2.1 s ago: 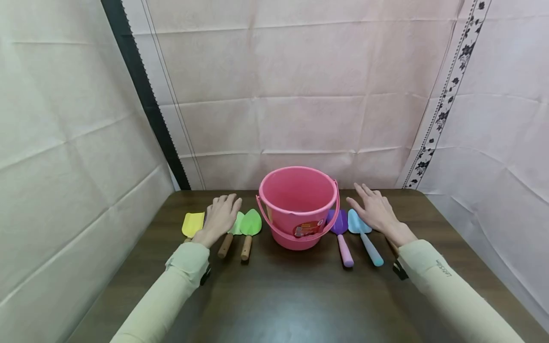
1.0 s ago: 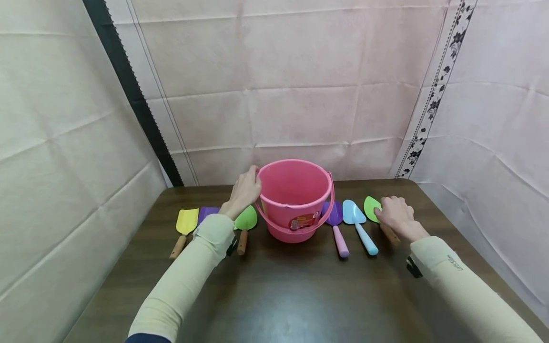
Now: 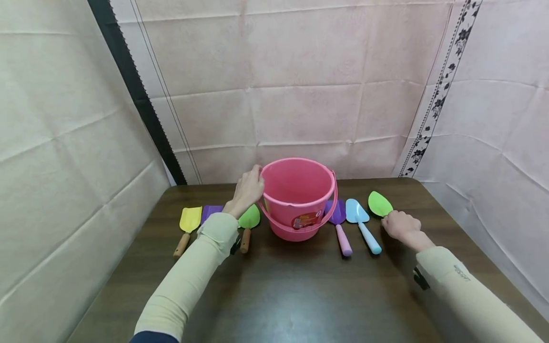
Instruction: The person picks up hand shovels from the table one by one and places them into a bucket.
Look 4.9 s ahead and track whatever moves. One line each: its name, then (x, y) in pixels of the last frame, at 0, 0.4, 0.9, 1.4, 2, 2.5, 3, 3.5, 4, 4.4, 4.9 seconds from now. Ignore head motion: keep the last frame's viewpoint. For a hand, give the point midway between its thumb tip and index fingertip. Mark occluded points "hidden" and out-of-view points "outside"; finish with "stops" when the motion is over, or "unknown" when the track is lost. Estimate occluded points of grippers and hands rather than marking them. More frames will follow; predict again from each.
green trowel with wooden handle: (384, 210) (384, 203) (381, 194) (379, 189) (375, 179) (370, 171) (357, 163) (338, 161) (318, 168) (308, 178) (300, 186)
right hand: (388, 225) (389, 217) (388, 210) (387, 201) (385, 191) (379, 182) (370, 177) (352, 176) (336, 179) (324, 185) (315, 188)

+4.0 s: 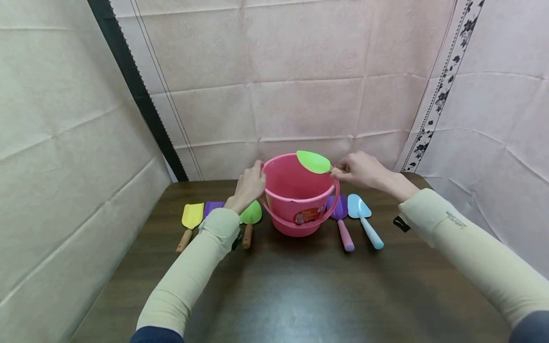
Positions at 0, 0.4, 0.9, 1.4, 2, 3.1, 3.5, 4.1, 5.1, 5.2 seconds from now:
green trowel with wooden handle: (321, 166) (311, 175) (303, 183) (299, 186) (299, 189) (300, 195) stops
right hand: (338, 175) (326, 181) (317, 184) (312, 186) (308, 189) stops

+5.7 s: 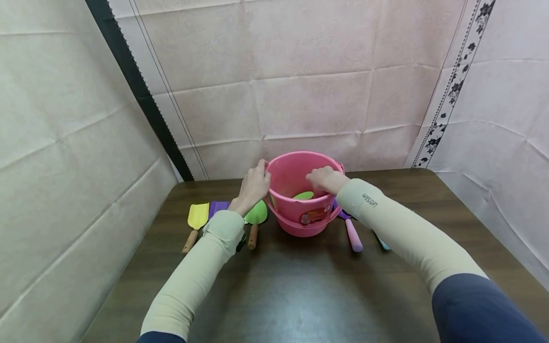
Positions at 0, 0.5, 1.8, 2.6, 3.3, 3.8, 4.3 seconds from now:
light blue trowel: (380, 240) (380, 240) (380, 240) (379, 218) (380, 212) (382, 204) (385, 199)
right hand: (313, 194) (312, 192) (370, 197) (372, 223) (375, 218) (376, 207) (376, 196)

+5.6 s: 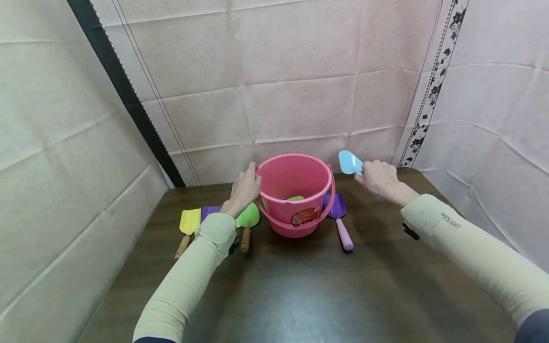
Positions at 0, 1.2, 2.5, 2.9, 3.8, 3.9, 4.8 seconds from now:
light blue trowel: (358, 171) (345, 156) (306, 176) (300, 181) (293, 186) (293, 186) (290, 194)
right hand: (362, 176) (349, 162) (309, 178) (301, 182) (292, 186) (292, 187) (292, 195)

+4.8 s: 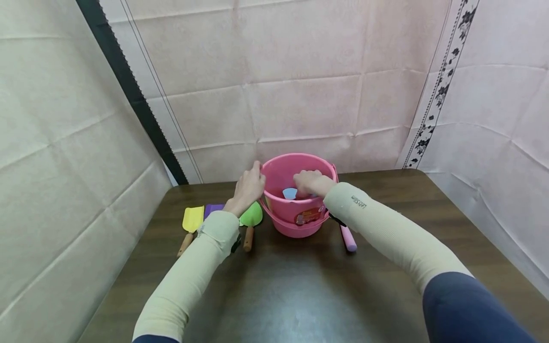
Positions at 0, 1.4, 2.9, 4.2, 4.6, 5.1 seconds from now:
purple shovel with pink handle: (345, 230) (345, 230) (343, 220) (353, 196) (352, 188) (352, 180)
right hand: (296, 195) (296, 197) (340, 223) (349, 199) (349, 190) (350, 181)

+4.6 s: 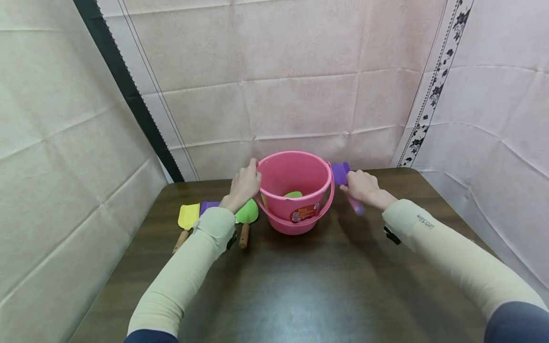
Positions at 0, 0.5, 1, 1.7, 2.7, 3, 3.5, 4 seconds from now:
purple shovel with pink handle: (347, 186) (347, 178) (345, 168) (339, 156) (310, 170) (306, 174) (297, 182) (293, 183)
right hand: (344, 188) (345, 179) (344, 169) (337, 157) (307, 172) (301, 175) (291, 179) (289, 182)

